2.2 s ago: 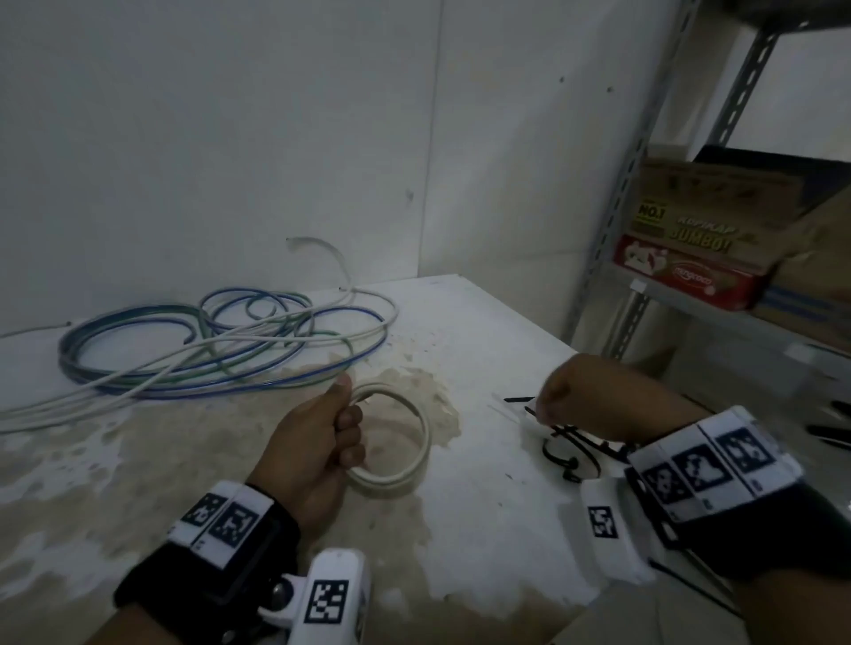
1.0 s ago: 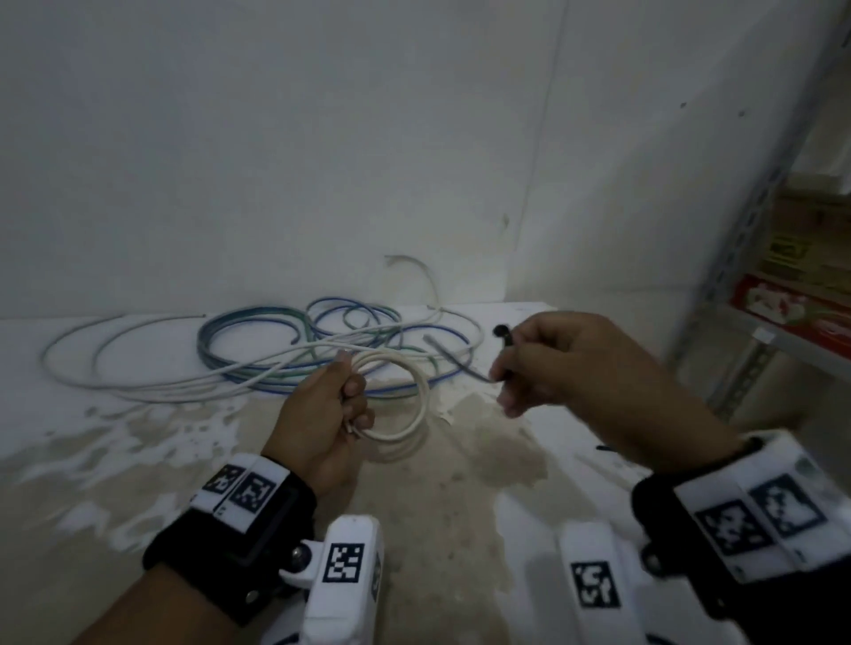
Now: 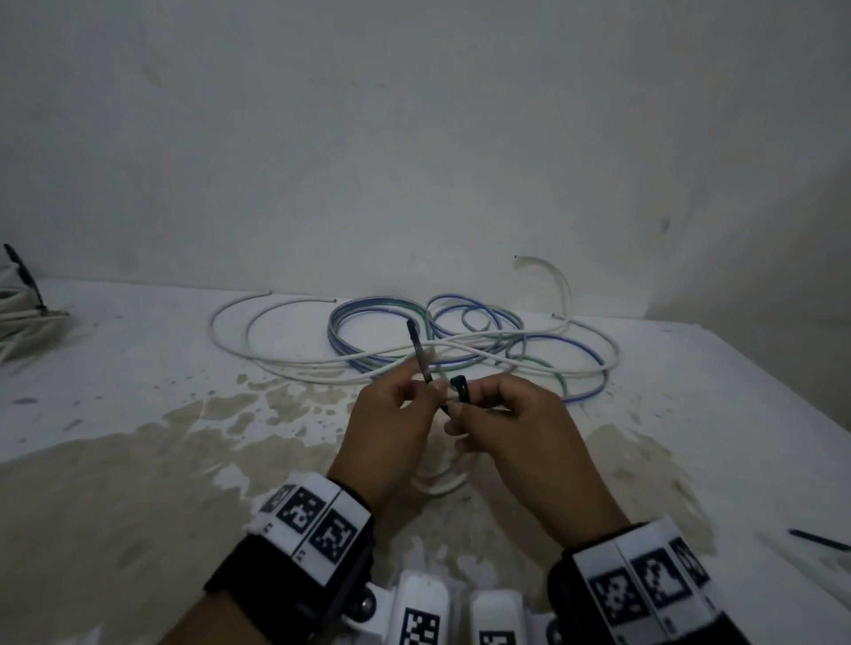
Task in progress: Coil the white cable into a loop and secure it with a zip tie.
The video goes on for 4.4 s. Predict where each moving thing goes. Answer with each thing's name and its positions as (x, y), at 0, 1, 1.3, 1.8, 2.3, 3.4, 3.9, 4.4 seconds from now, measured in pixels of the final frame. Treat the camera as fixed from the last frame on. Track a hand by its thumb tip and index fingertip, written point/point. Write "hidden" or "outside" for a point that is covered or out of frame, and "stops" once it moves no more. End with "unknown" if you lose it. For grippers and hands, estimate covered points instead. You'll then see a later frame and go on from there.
small coiled white cable: (441, 459) (447, 471) (449, 470) (453, 456) (469, 452) (472, 462) (471, 463) (467, 480)
black zip tie: (431, 379) (466, 390) (469, 391) (472, 399) (477, 406) (486, 399) stops
left hand: (438, 375)/(446, 349) (450, 389)/(470, 378) (454, 392)/(470, 380) (452, 393)/(474, 392) (466, 391)/(476, 394) (471, 398)/(486, 403) (466, 381)/(483, 400) (475, 399)/(482, 393)
right hand: (453, 405)/(451, 409) (482, 383)/(476, 357) (487, 380)/(474, 357) (480, 385)/(477, 367) (479, 388)/(476, 384) (478, 392)/(476, 396) (482, 386)/(477, 396) (484, 387)/(483, 412)

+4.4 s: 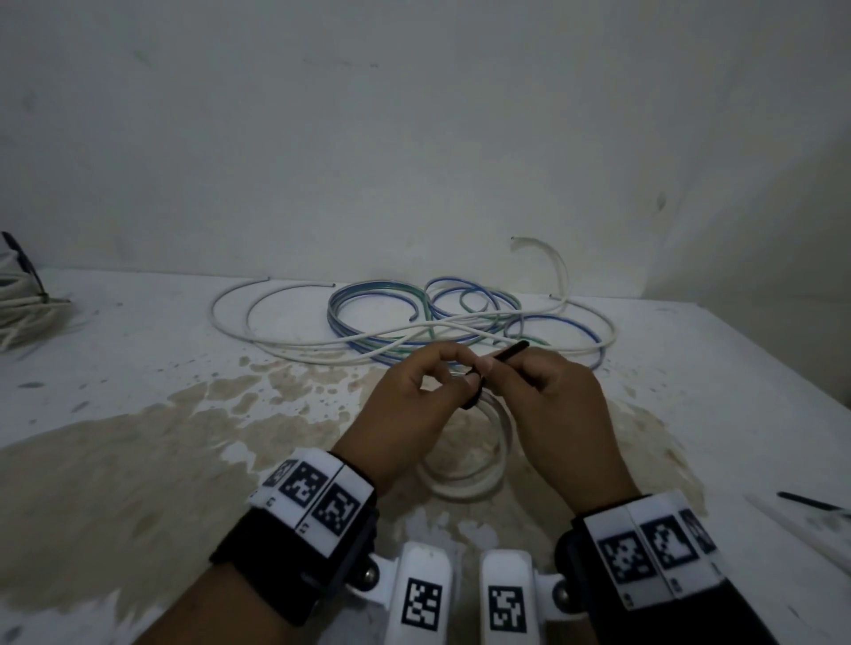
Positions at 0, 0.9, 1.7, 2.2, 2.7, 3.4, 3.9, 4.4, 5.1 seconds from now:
small coiled white cable: (467, 448) (476, 444) (474, 452) (480, 434) (388, 431) (78, 420) outside outside outside
black zip tie: (485, 370) (488, 368) (498, 355) (450, 351) (319, 354) outside outside outside outside
left hand: (474, 371)/(481, 364) (460, 372)/(466, 386) (474, 377)/(480, 375) (462, 366)/(471, 363) (334, 385)/(355, 376) outside outside outside outside
right hand: (482, 359)/(481, 384) (487, 365)/(486, 374) (491, 360)/(485, 357) (489, 376)/(475, 360) (368, 355)/(351, 354) (27, 361)/(12, 371) (161, 316)/(155, 327) (196, 329)/(185, 339) (200, 329)/(187, 341)

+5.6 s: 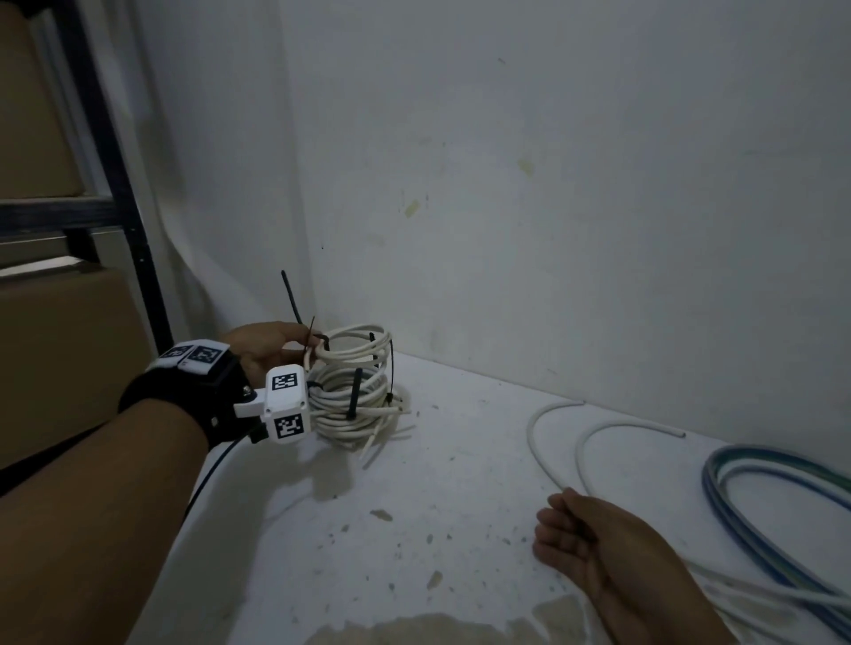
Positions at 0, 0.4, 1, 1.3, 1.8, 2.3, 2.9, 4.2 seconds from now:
small coiled white cable: (352, 343) (348, 355) (348, 357) (344, 347) (350, 363) stops
black zip tie: (296, 311) (285, 333) (282, 337) (264, 348) (288, 334) (311, 335) (305, 349) (305, 349)
long white cable: (537, 455) (537, 455) (537, 455) (537, 455) (537, 455) (537, 455) (537, 455) (783, 617)
left hand: (312, 347)/(317, 351) (301, 364)/(317, 362) (304, 365)/(317, 368) (301, 364)/(312, 354) (310, 355)/(318, 356) (370, 373)/(322, 330) (309, 349)/(273, 337) outside
right hand: (557, 492)/(546, 508) (557, 493)/(545, 507) (557, 494)/(545, 509) (556, 494)/(544, 509) (557, 494)/(545, 507) (557, 496)/(545, 507) (559, 498)/(547, 510) outside

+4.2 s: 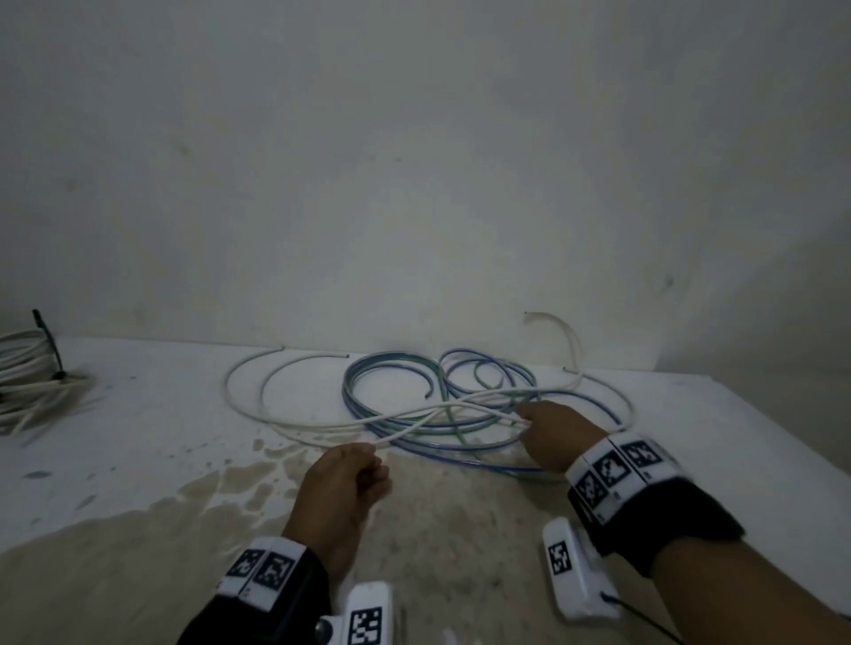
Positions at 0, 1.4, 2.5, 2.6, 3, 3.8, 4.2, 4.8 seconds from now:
long white cable: (372, 444) (345, 464) (386, 470) (400, 465) (427, 448) (413, 411) (412, 374) (399, 340)
left hand: (369, 453)/(373, 455) (247, 396)/(237, 404) (371, 444)/(394, 441) (394, 451)/(416, 459) (430, 471)/(443, 479) (436, 455)/(412, 470) (441, 432)/(412, 453) (426, 377)/(401, 400)
right hand: (522, 419)/(513, 402) (543, 488)/(573, 501) (529, 420)/(535, 462) (522, 419)/(526, 450) (490, 467)/(493, 493) (435, 485)/(413, 545) (427, 469)/(403, 514) (440, 462)/(409, 507)

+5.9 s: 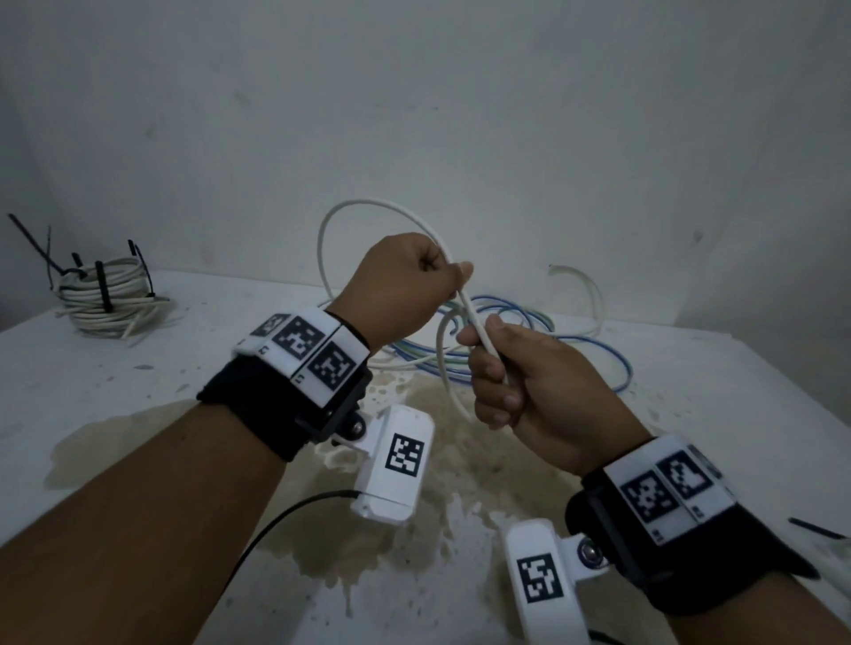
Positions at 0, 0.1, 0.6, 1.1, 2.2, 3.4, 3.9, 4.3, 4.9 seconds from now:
long white cable: (441, 253) (444, 251) (513, 257) (570, 252) (482, 322) (460, 305) (402, 271) (398, 275) (436, 335)
left hand: (467, 257)/(449, 286) (456, 246)/(444, 277) (464, 230)/(466, 257) (449, 337)/(453, 343) (463, 283)/(467, 281) (437, 226)/(466, 269) (356, 204)/(381, 232) (350, 211)/(377, 239) (410, 262)/(428, 300)
right hand: (489, 314)/(461, 336) (491, 315)/(462, 339) (578, 207)/(567, 220) (611, 184)/(601, 184) (491, 250)/(472, 274) (501, 241)/(470, 262) (412, 402)/(409, 409) (406, 445)/(416, 457) (522, 308)/(519, 300)

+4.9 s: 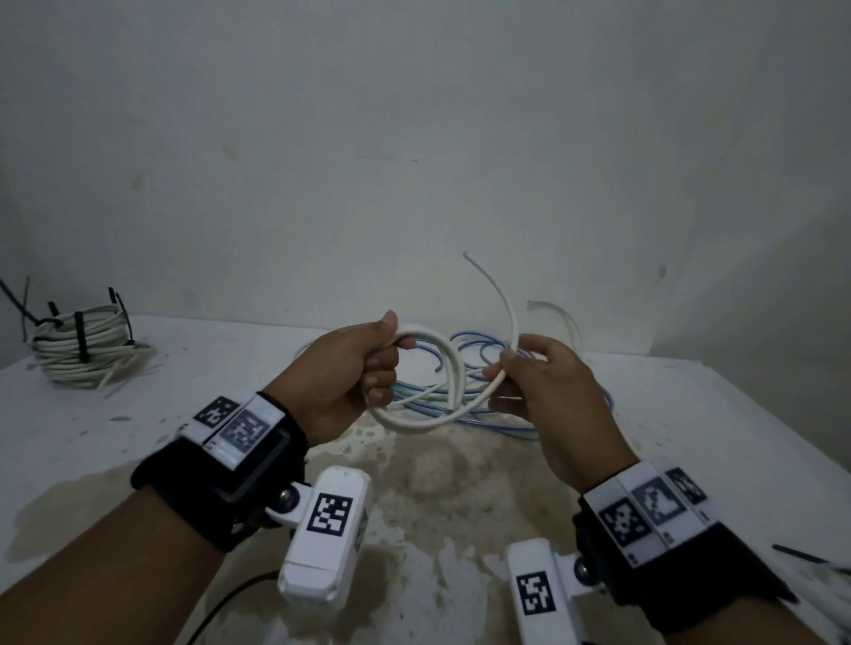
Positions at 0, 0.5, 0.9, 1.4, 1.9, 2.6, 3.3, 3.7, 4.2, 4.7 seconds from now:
long white cable: (423, 378) (424, 394) (434, 395) (485, 415) (554, 452) (627, 527) (588, 507) (562, 486) (516, 448) (485, 451)
white zip tie: hidden hidden hidden hidden hidden hidden hidden hidden (606, 473) (511, 441)
left hand: (397, 308)/(415, 345) (417, 327)/(430, 361) (431, 327)/(440, 363) (469, 336)/(484, 385) (550, 371)/(536, 423) (615, 444)/(629, 471) (544, 448)/(552, 463) (521, 435)/(532, 446) (471, 407)/(497, 404) (458, 402)/(472, 420)
right hand: (504, 349)/(502, 342) (465, 357)/(450, 352) (462, 357)/(438, 349) (511, 371)/(487, 353) (593, 409)/(571, 392) (643, 447)/(622, 446) (824, 579)/(839, 576) (822, 537)/(846, 548) (603, 442)/(594, 460) (498, 426)/(483, 432)

